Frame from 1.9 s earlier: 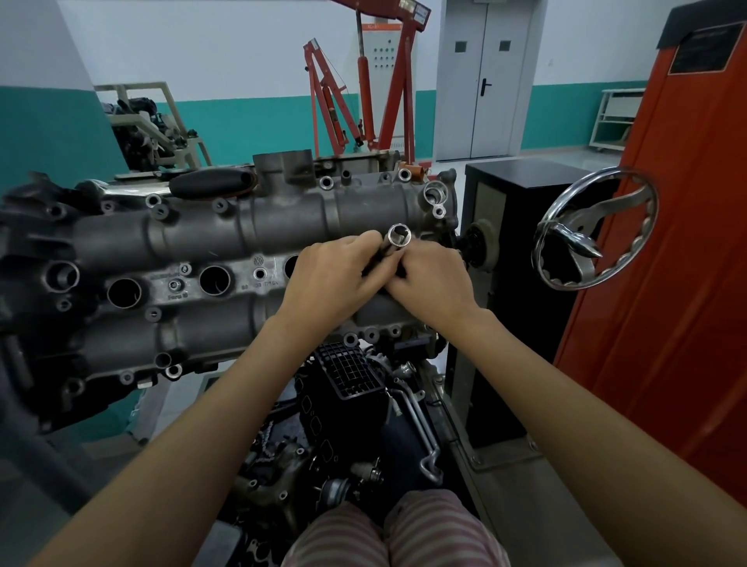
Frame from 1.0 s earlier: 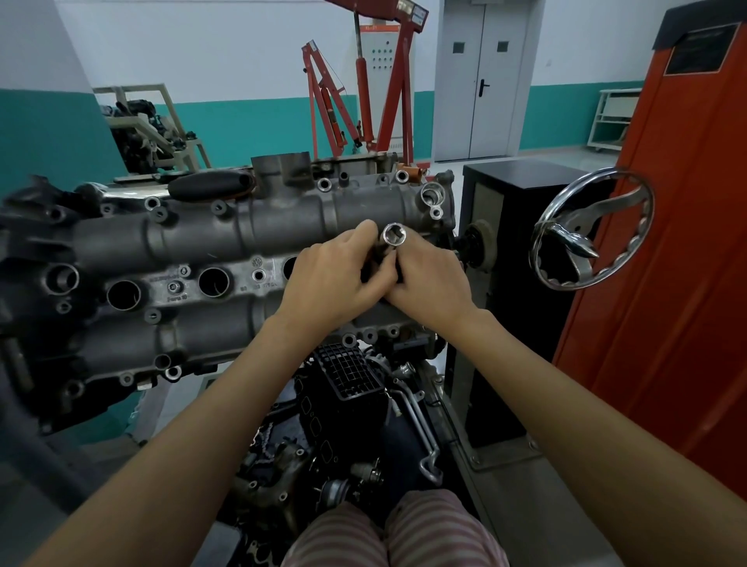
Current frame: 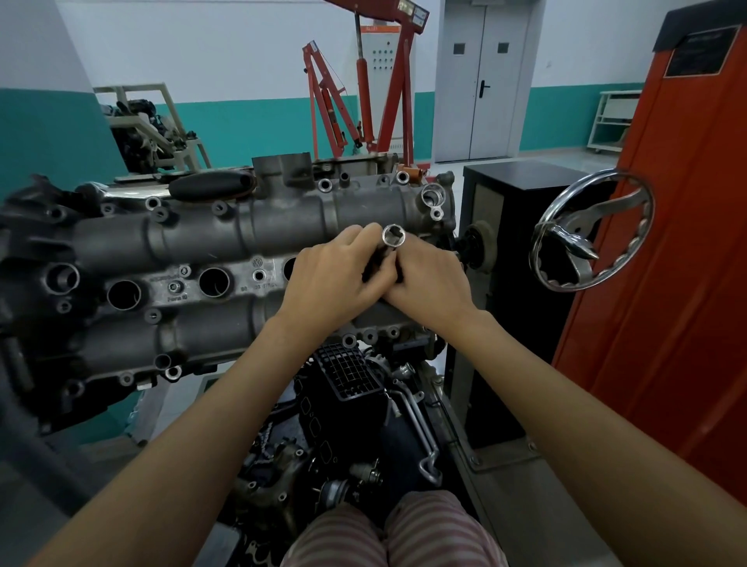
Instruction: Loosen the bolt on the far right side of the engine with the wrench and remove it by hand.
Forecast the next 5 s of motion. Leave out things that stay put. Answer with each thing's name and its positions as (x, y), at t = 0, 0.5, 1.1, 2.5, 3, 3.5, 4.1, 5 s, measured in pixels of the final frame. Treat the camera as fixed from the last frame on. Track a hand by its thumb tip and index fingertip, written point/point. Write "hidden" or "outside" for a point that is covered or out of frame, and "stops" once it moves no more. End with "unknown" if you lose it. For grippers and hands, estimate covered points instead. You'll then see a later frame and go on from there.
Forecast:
left hand: (394, 248)/(374, 252) (392, 248)/(373, 254) (395, 247)/(365, 263) (398, 247)/(365, 265) (398, 247)/(363, 267) (396, 246)/(363, 264) stops
right hand: (375, 263)/(386, 261) (374, 260)/(387, 256) (368, 265)/(380, 269) (368, 264)/(379, 266) (368, 264)/(383, 265) (368, 265)/(380, 270) (378, 264)/(383, 279) (370, 266)/(379, 273)

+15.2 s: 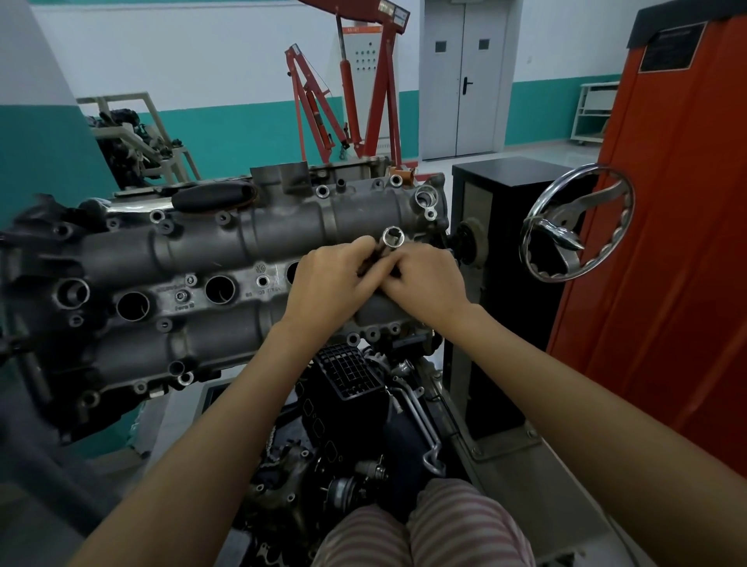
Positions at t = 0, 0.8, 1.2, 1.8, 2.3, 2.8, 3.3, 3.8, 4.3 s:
right hand: (370, 264)/(372, 269) (369, 263)/(379, 262) (368, 259)/(385, 253) (368, 263)/(380, 267) stops

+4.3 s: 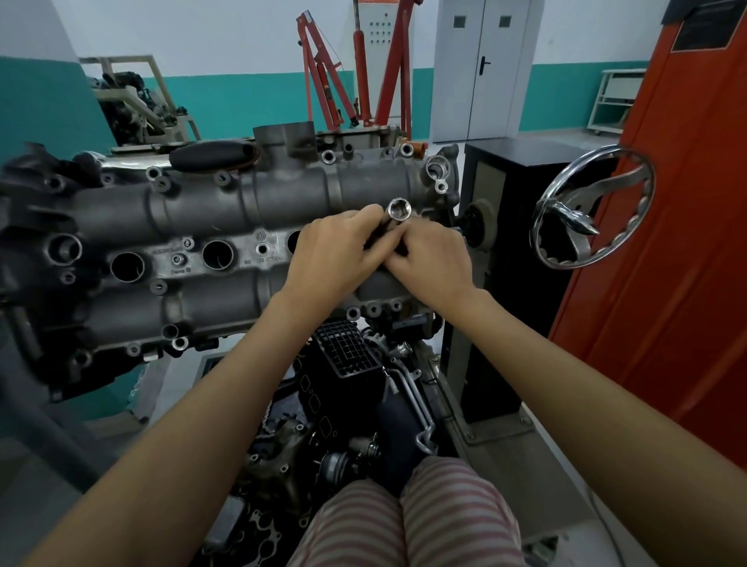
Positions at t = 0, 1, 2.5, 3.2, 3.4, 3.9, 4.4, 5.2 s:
right hand: (378, 236)/(386, 243) (380, 238)/(388, 245) (375, 238)/(386, 240) (381, 241)/(400, 255) (373, 237)/(389, 232) (371, 238)/(387, 234) (373, 238)/(388, 234) (383, 244)/(395, 249)

